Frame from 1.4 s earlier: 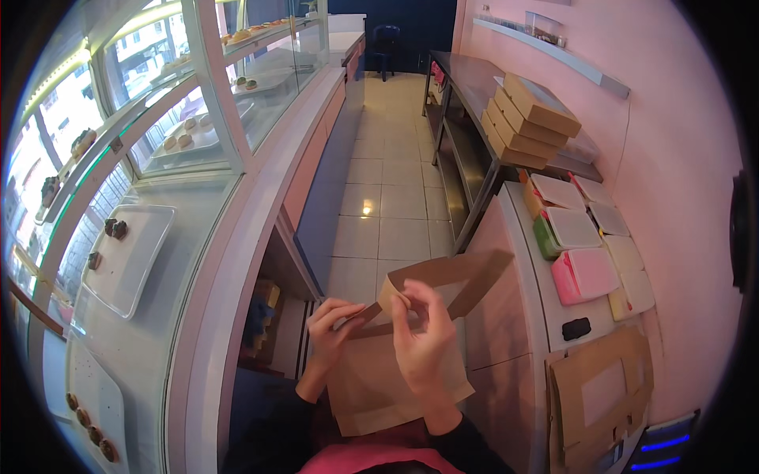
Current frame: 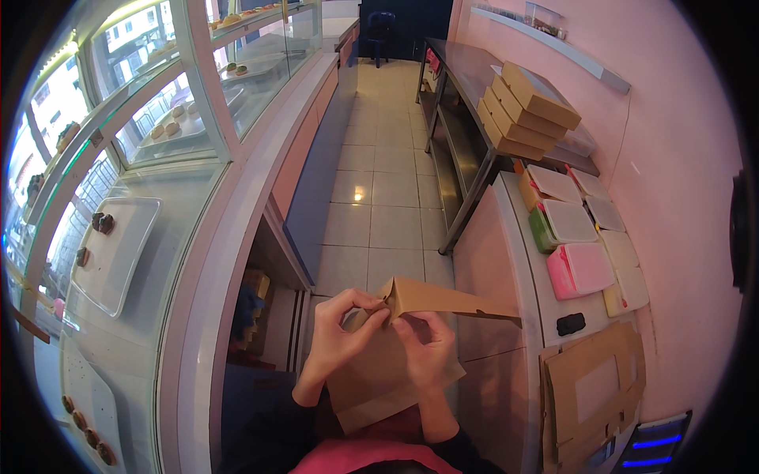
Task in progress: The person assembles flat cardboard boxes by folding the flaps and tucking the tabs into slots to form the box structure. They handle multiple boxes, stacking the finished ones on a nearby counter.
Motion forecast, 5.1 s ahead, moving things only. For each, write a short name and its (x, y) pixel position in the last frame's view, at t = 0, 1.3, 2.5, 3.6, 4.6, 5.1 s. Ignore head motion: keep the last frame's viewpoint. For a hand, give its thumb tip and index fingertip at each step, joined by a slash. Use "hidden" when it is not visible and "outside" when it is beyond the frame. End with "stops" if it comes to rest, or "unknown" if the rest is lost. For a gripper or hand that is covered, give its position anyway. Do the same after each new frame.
brown cardboard box with window: (394, 346) (382, 318) (356, 318) (350, 307) (365, 301) (340, 304)
left hand: (384, 313)/(375, 308) (289, 247)/(292, 231) (389, 329)/(393, 314) (382, 334)/(379, 320) (376, 326)/(364, 305) (407, 320)/(404, 311)
right hand: (392, 322)/(399, 310) (484, 307)/(526, 298) (399, 326)/(415, 321) (397, 344)/(400, 335) (423, 338)/(443, 311) (418, 331)/(417, 318)

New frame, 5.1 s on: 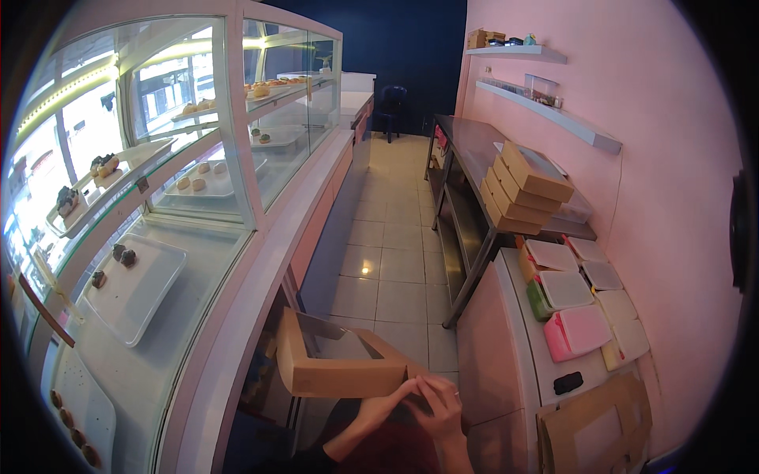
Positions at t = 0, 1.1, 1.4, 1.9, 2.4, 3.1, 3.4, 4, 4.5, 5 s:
brown cardboard box with window: (350, 367) (352, 396) (353, 391) (352, 375) (351, 374) (398, 416) (387, 426) (397, 405) (404, 411) (408, 417)
left hand: (410, 383)/(408, 377) (415, 403)/(417, 394) (426, 403)/(427, 392) (418, 402)/(420, 392) (406, 397)/(414, 390) (343, 394)/(324, 367) (345, 408)/(336, 385) (347, 412)/(344, 391) (336, 406)/(334, 402) (348, 410)/(340, 409)
right hand: (419, 393)/(419, 381) (434, 391)/(448, 384) (432, 395)/(450, 389) (426, 403)/(433, 401) (416, 407)/(428, 396) (463, 410)/(459, 401) (454, 416)/(460, 405) (356, 396)/(366, 386) (359, 400)/(359, 394) (352, 410)/(354, 406)

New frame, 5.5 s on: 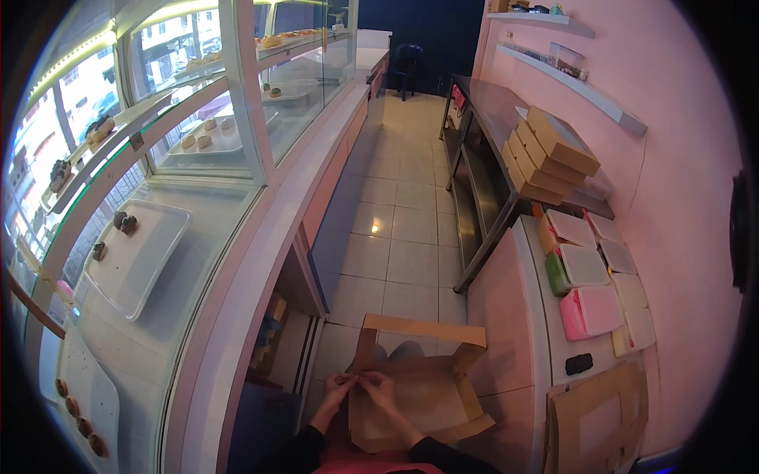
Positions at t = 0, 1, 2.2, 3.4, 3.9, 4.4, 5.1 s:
brown cardboard box with window: (417, 382) (417, 384) (403, 375) (409, 368) (403, 367) (397, 365) (395, 367)
left hand: (356, 378)/(351, 377) (358, 372)/(351, 369) (343, 418)/(343, 410) (346, 407)/(347, 406) (350, 409)/(338, 402) (400, 417)/(401, 398) (415, 418)/(408, 415)
right hand: (359, 379)/(363, 374) (359, 372)/(355, 370) (357, 418)/(357, 413) (355, 411)/(353, 407) (360, 409)/(360, 400) (432, 421)/(438, 409) (426, 423)/(431, 412)

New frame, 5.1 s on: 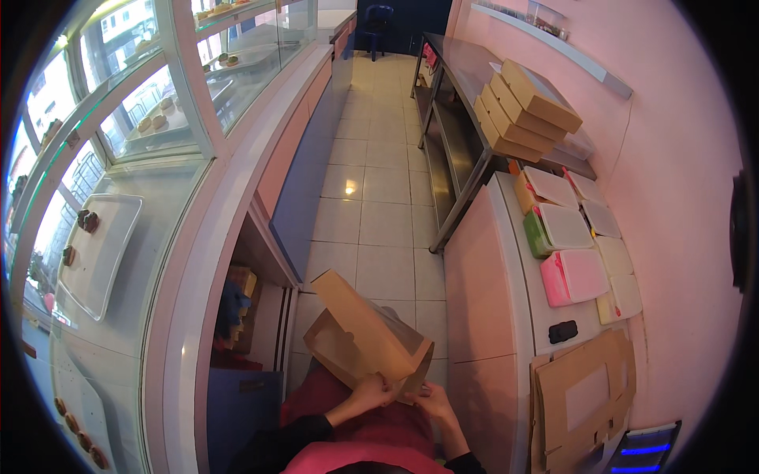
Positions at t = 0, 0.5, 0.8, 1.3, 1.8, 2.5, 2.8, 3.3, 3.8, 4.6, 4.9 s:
brown cardboard box with window: (370, 338) (366, 332) (365, 331) (365, 330) (367, 332) (364, 329) (361, 328) (370, 356) (362, 353) (369, 354) (371, 350)
left hand: (394, 391)/(387, 388) (404, 382)/(390, 385) (415, 387)/(390, 395) (410, 383)/(388, 388) (412, 385)/(392, 388) (393, 384)/(389, 386) (385, 391)/(389, 390) (334, 386)/(332, 381) (318, 339)/(319, 337) (331, 336)/(332, 342) (329, 333)/(329, 339)
right hand: (407, 396)/(411, 383) (394, 395)/(403, 386) (392, 394)/(400, 387) (394, 395)/(397, 391) (392, 393)/(397, 388) (382, 393)/(394, 393) (383, 393)/(399, 385) (423, 400)/(437, 368) (408, 370)/(414, 331) (423, 334)/(405, 343) (403, 352)/(396, 346)

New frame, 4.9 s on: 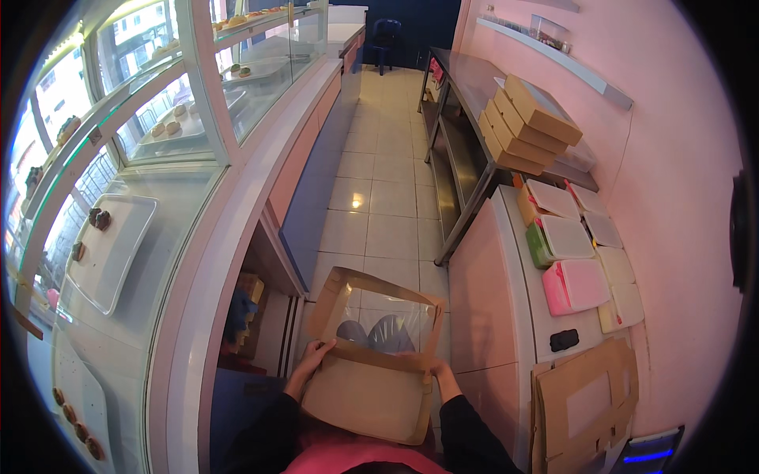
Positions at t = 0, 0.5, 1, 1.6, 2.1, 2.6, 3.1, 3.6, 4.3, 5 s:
brown cardboard box with window: (374, 358) (366, 361) (368, 359) (370, 359) (372, 355) (369, 350) (362, 386) (380, 338) (377, 345) (373, 378)
left hand: (334, 340)/(333, 346) (328, 346)/(327, 351) (336, 354)/(347, 338) (348, 348)/(349, 338) (326, 325)/(321, 330) (315, 332)/(318, 319) (319, 375)/(316, 352) (321, 370)/(320, 347) (322, 340)/(315, 320) (323, 394)/(327, 364)
right hand: (406, 360)/(398, 354) (420, 346)/(405, 353) (396, 367)/(388, 351) (403, 355)/(398, 340) (421, 334)/(428, 324) (432, 344)/(429, 335) (415, 386)/(416, 366) (428, 359)/(444, 333) (416, 352)/(440, 334) (401, 378)/(410, 341)

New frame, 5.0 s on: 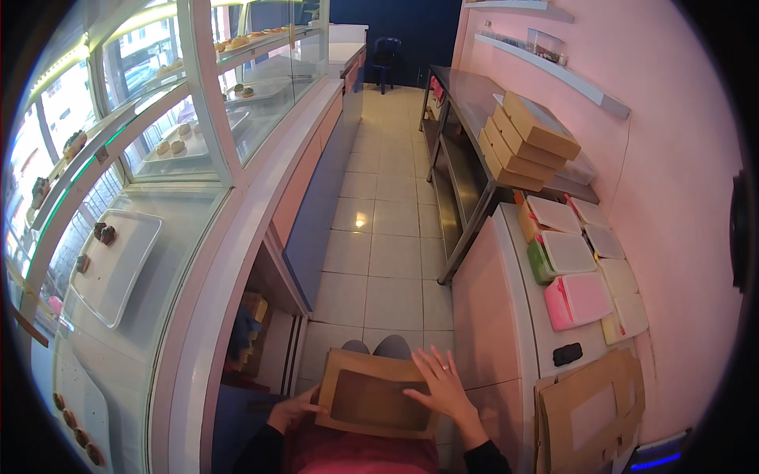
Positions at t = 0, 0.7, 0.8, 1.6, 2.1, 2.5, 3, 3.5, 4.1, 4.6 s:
brown cardboard box with window: (377, 396) (378, 412) (379, 413) (371, 412) (515, 183) (556, 114) (563, 117) stops
flat cardboard box blank with window: (592, 411) (592, 411) (592, 411) (592, 411) (592, 411) (592, 411) (592, 411) (592, 411) (589, 419) (632, 428)
left hand: (327, 411)/(331, 381) (381, 403)/(378, 367) (381, 404)/(378, 372) (364, 387)/(371, 374) (304, 332)/(300, 317) (357, 401)/(358, 394) (360, 391)/(359, 386) (359, 387)/(355, 387) (362, 387)/(358, 387) (391, 384)/(394, 381)
right hand: (404, 396)/(414, 359) (392, 404)/(387, 370) (398, 404)/(395, 374) (422, 396)/(432, 366) (567, 244)/(554, 228) (573, 110)/(573, 135) (572, 141)/(577, 142) (560, 406)/(573, 400) (579, 456)/(584, 457) outside/(613, 471)

